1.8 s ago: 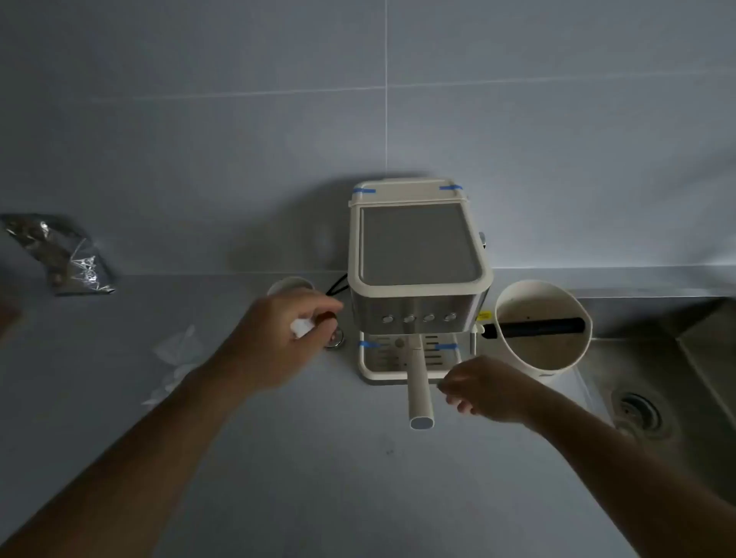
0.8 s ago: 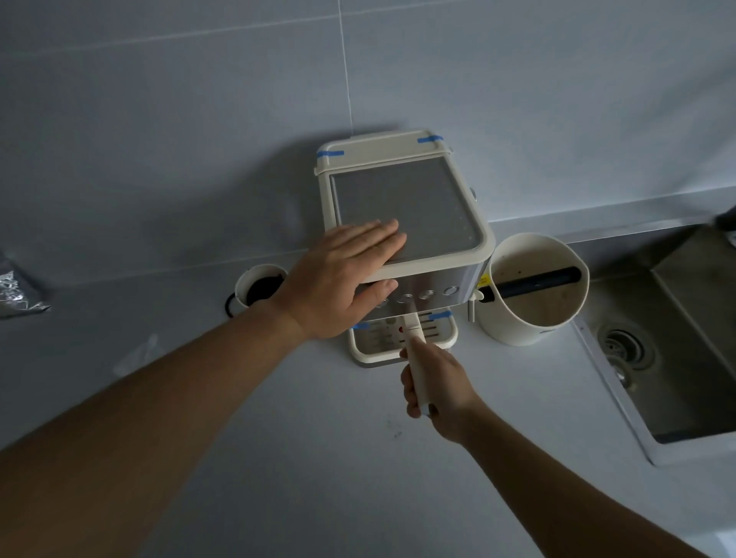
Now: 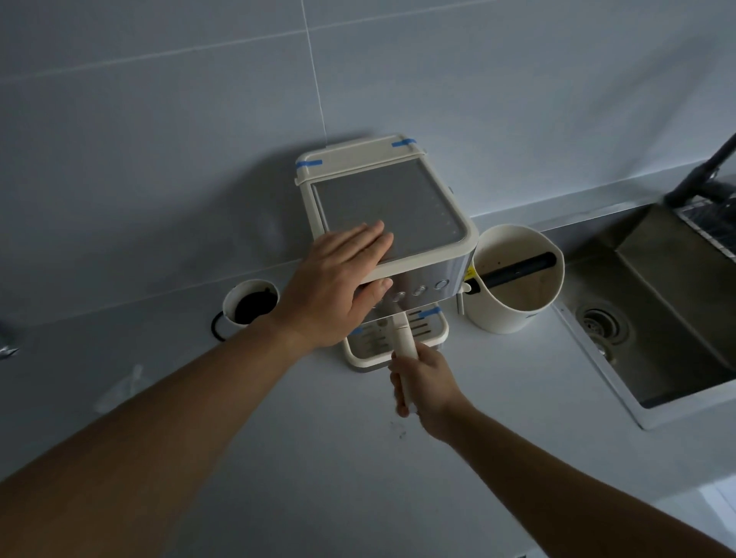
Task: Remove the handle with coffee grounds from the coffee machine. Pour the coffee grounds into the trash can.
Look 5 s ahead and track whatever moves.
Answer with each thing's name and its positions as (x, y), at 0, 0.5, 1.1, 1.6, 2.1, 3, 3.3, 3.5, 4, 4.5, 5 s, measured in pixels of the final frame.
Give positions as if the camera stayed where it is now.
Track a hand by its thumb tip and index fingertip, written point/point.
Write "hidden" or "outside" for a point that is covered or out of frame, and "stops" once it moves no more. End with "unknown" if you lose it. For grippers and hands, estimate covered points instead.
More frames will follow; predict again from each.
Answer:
portafilter with cream handle: (405, 347) (351, 341) (348, 347) (384, 388) (469, 399) (612, 304) (613, 283) (607, 275) (594, 264) (585, 273) (592, 278)
left hand: (387, 276)/(384, 237) (387, 275)/(383, 235) (376, 271)/(385, 233) (380, 274)/(387, 234) (390, 273)/(387, 232) (457, 275)/(397, 237) (471, 267)/(413, 227) (469, 268)/(412, 232) (569, 286)/(539, 253) (514, 297)/(490, 269) (500, 293)/(476, 270)
right hand: (388, 366)/(389, 360) (323, 350)/(329, 334) (320, 357)/(330, 345) (355, 424)/(362, 410) (459, 461)/(453, 435) (613, 354)/(577, 331) (605, 299)/(587, 306) (609, 279)/(583, 299) (594, 270)/(571, 288) (588, 280)/(567, 298) (594, 287)/(576, 302)

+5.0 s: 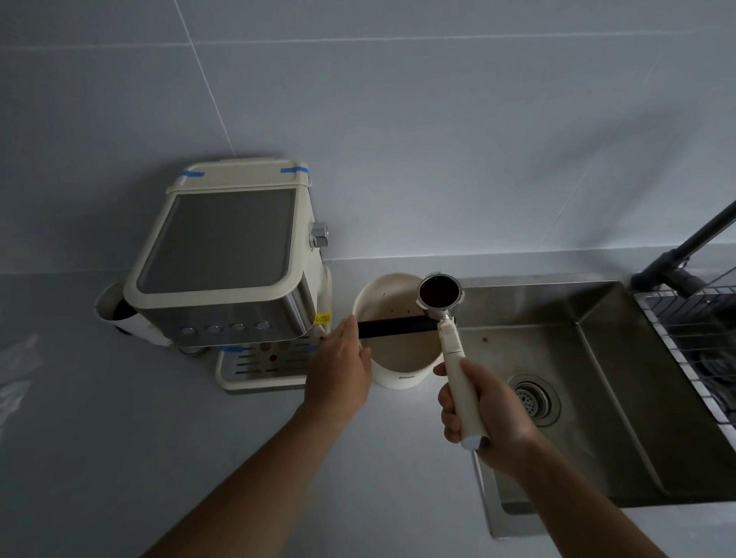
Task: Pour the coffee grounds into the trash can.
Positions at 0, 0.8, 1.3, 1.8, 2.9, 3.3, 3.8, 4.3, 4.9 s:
portafilter with cream handle: (453, 354) (435, 345) (424, 333) (416, 337) (425, 337) (424, 340) (436, 341) (467, 367) (469, 371)
right hand: (455, 364)/(432, 376) (435, 354)/(424, 368) (417, 369)/(426, 359) (415, 373)/(421, 355) (420, 373)/(431, 352) (422, 377)/(432, 357) (427, 371)/(433, 354) (473, 384)/(442, 371) (468, 391)/(439, 376)

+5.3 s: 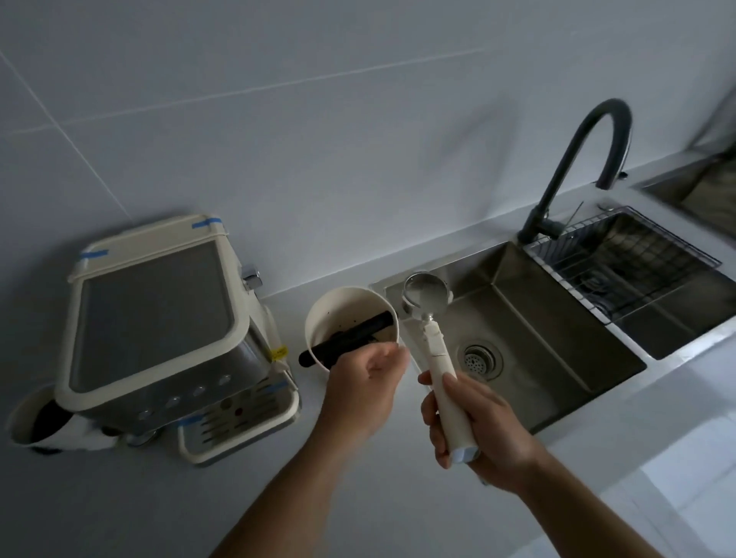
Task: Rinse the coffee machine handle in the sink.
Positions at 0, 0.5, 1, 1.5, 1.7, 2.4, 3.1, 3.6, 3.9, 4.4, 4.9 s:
portafilter with cream handle: (439, 360) (504, 338) (580, 304) (591, 285) (588, 284) (569, 276) (575, 278) (575, 279) (567, 284) (553, 283) (556, 284)
left hand: (405, 347)/(407, 352) (499, 319)/(507, 329) (564, 288)/(573, 295) (580, 275)/(585, 277) (579, 275)/(583, 276) (567, 268)/(571, 267) (576, 271)/(577, 272) (576, 267)/(577, 267) (572, 272)/(572, 275) (556, 276)/(558, 267) (558, 270)/(562, 275)
right hand: (440, 379)/(416, 381) (517, 360)/(490, 375) (615, 328)/(589, 328) (631, 306)/(601, 302) (624, 302)/(596, 300) (574, 215)/(572, 202) (578, 214)/(577, 215) stops

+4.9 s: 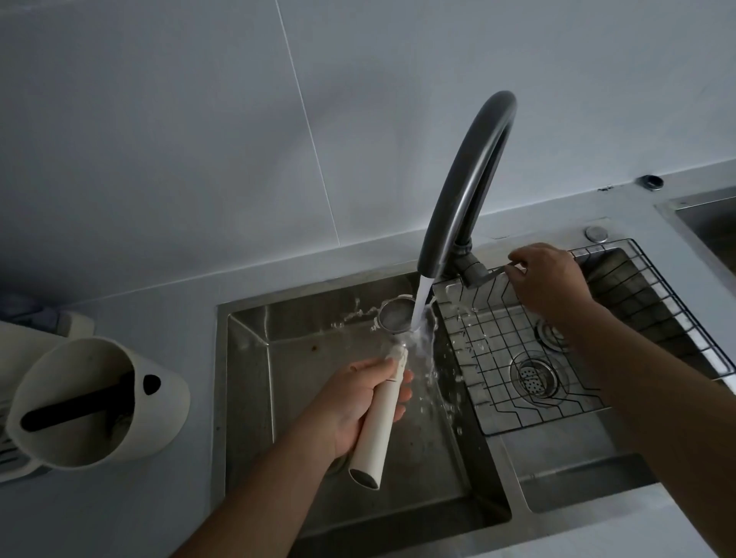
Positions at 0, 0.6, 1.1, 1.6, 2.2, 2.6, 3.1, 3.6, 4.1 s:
portafilter with cream handle: (390, 383) (378, 397) (366, 399) (374, 404) (375, 394) (374, 394) (371, 404) (355, 414) (358, 410)
left hand: (400, 363)/(410, 369) (394, 379)/(399, 382) (382, 394)/(382, 386) (385, 391)/(393, 393) (384, 378)/(391, 385) (384, 376)/(392, 385) (385, 379)/(403, 396) (364, 393)/(377, 403) (364, 384)/(384, 392)
right hand: (508, 264)/(512, 255) (510, 261)/(512, 254) (511, 261)/(511, 256) (511, 261)/(511, 254) (512, 251)/(521, 243) (520, 244)/(520, 237) (513, 256)/(519, 237) (514, 264)/(524, 236) (507, 268)/(525, 233)

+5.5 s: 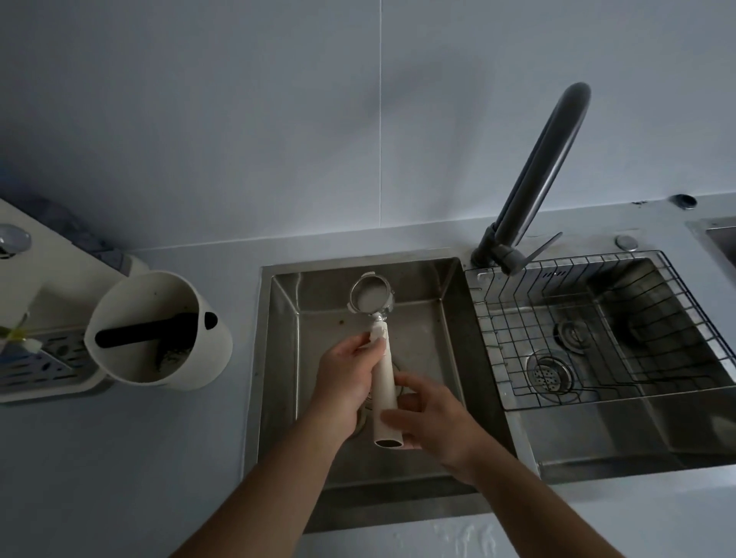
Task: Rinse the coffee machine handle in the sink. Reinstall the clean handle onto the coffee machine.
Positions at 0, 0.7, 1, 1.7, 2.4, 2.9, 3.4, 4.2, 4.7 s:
portafilter with cream handle: (381, 357) (299, 377) (222, 399) (12, 507) outside outside outside outside outside
left hand: (386, 338)/(385, 337) (299, 356)/(303, 351) (230, 381)/(231, 379) (19, 483)/(26, 475) outside outside outside outside outside
right hand: (377, 417)/(378, 379) (287, 434)/(296, 402) (205, 457)/(221, 423) outside/(15, 528) outside outside outside outside outside

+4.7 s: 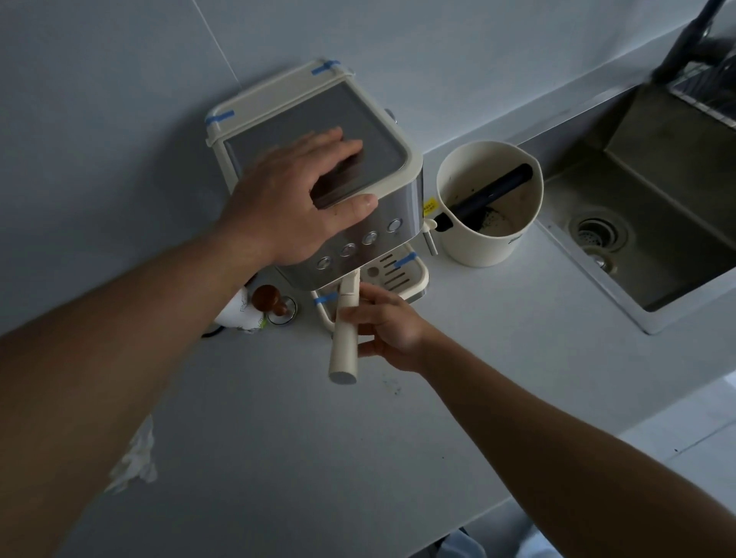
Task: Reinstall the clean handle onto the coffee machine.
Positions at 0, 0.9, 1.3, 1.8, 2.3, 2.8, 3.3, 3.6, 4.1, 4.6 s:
portafilter with cream handle: (347, 307) (290, 298) (284, 295) (310, 305) (294, 302) (362, 301) (387, 293) (386, 294) stops
left hand: (369, 195)/(357, 137) (372, 194)/(357, 136) (371, 195)/(357, 137) (372, 195)/(358, 137) (372, 195)/(358, 137) (369, 198)/(356, 138) (371, 197)/(360, 138) (365, 187)/(354, 136) (361, 184)/(347, 137) (362, 186)/(344, 150)
right hand: (341, 319)/(334, 290) (284, 295)/(299, 272) (278, 288)/(294, 272) (299, 306)/(309, 282) (286, 294)/(302, 271) (348, 326)/(338, 288) (373, 326)/(358, 287) (377, 323)/(367, 292) (381, 318)/(372, 293) (417, 307)/(402, 293)

